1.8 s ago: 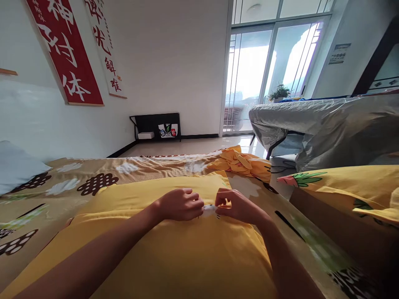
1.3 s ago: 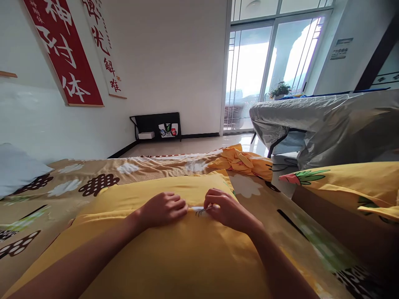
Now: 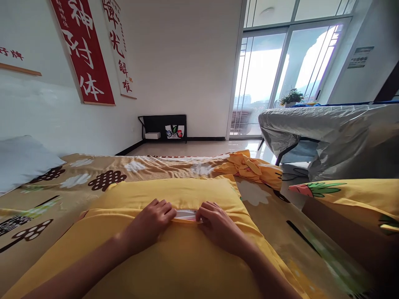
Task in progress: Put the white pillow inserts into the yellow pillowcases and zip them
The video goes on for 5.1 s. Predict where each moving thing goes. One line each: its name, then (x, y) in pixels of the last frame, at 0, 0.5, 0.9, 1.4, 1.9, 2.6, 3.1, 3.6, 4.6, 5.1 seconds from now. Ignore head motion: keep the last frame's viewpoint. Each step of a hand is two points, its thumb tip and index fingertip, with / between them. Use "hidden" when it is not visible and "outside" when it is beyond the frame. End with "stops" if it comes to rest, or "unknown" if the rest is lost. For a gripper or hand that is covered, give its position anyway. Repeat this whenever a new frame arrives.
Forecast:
pillow in yellow rabbit-print pillowcase: (171, 248) (160, 250) (152, 256) (149, 261) (148, 258) (146, 252) (146, 252) (142, 252) (145, 234) (137, 224)
left hand: (164, 218)/(169, 222) (123, 224)/(127, 228) (88, 232)/(97, 226) (87, 235)/(102, 227) (159, 245)/(167, 224) (141, 241)/(147, 224) (122, 240)/(132, 223) (123, 242)/(133, 226) (94, 221)/(96, 225) (69, 231)/(81, 227)
right hand: (206, 222)/(198, 224) (196, 221)/(199, 228) (193, 214)/(191, 212) (197, 216)/(196, 220) (198, 216)/(200, 218) (161, 211)/(162, 215) (141, 212)/(141, 216) (138, 214)/(139, 218) (109, 215)/(114, 215) (106, 216)/(102, 224)

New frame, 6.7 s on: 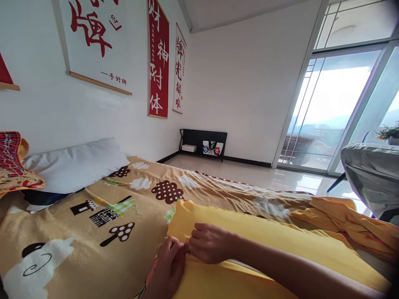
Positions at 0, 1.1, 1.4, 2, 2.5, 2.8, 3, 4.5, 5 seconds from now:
pillow in yellow rabbit-print pillowcase: (246, 267) (238, 262) (238, 261) (245, 265) (256, 279) (268, 288) (277, 296) (268, 281) (266, 267)
left hand: (182, 251)/(184, 258) (179, 253)/(182, 254) (177, 252)/(181, 251) (179, 253)/(181, 259) (175, 244)/(174, 237) (190, 251)/(191, 247) (207, 255)/(199, 257) (195, 229)/(194, 217) unknown
right hand: (188, 249)/(198, 249) (184, 246)/(192, 248) (180, 244)/(185, 245) (180, 249)/(190, 249) (221, 252)/(224, 253) outside outside (364, 288)/(341, 260) (286, 235)/(272, 227)

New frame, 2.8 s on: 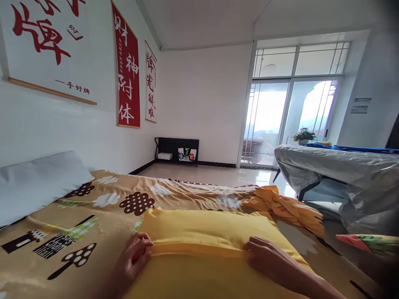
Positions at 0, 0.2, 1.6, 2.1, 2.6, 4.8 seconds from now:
pillow in yellow rabbit-print pillowcase: (209, 262) (215, 265) (217, 259) (217, 249) (216, 263) hidden
left hand: (151, 250)/(153, 247) (165, 249)/(159, 254) (160, 232)/(161, 222) unknown
right hand: (248, 258)/(244, 258) (265, 257)/(271, 261) (271, 244)/(263, 230) (230, 220)/(223, 217) (258, 223)/(259, 221) unknown

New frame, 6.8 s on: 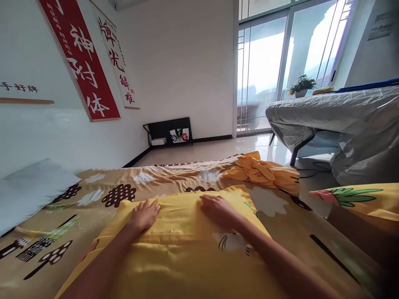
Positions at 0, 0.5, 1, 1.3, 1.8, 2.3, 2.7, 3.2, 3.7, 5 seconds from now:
pillow in yellow rabbit-print pillowcase: (184, 249) (186, 244) (186, 259) (174, 267) (171, 259) (177, 249) (177, 249) (177, 254) stops
right hand: (203, 207)/(200, 206) (219, 199)/(217, 196) (235, 198)/(234, 196) (196, 203)/(196, 189) (177, 232)/(175, 212) (162, 279)/(153, 248) (163, 278)/(154, 248) (162, 279)/(154, 248) (162, 280)/(154, 249) outside/(280, 292)

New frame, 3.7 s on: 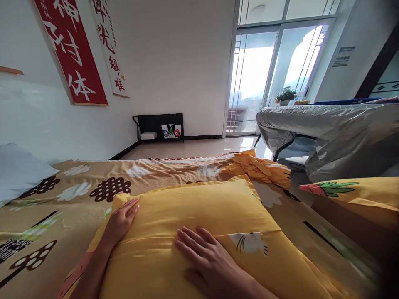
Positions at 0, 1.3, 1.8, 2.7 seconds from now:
pillow in yellow rabbit-print pillowcase: (188, 243) (188, 243) (183, 258) (184, 255)
right hand: (188, 275)/(175, 243) outside/(311, 272) (288, 284)/(287, 252) (191, 227)/(190, 205)

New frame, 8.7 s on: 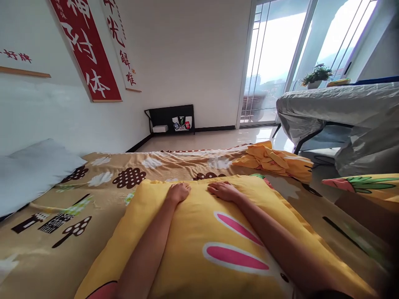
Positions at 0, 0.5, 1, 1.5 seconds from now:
pillow in yellow rabbit-print pillowcase: (203, 237) (203, 237) (202, 242) (201, 246)
left hand: (189, 188)/(189, 187) (183, 246)/(190, 220) unknown
right hand: (208, 190)/(207, 190) (220, 230)/(209, 209) unknown

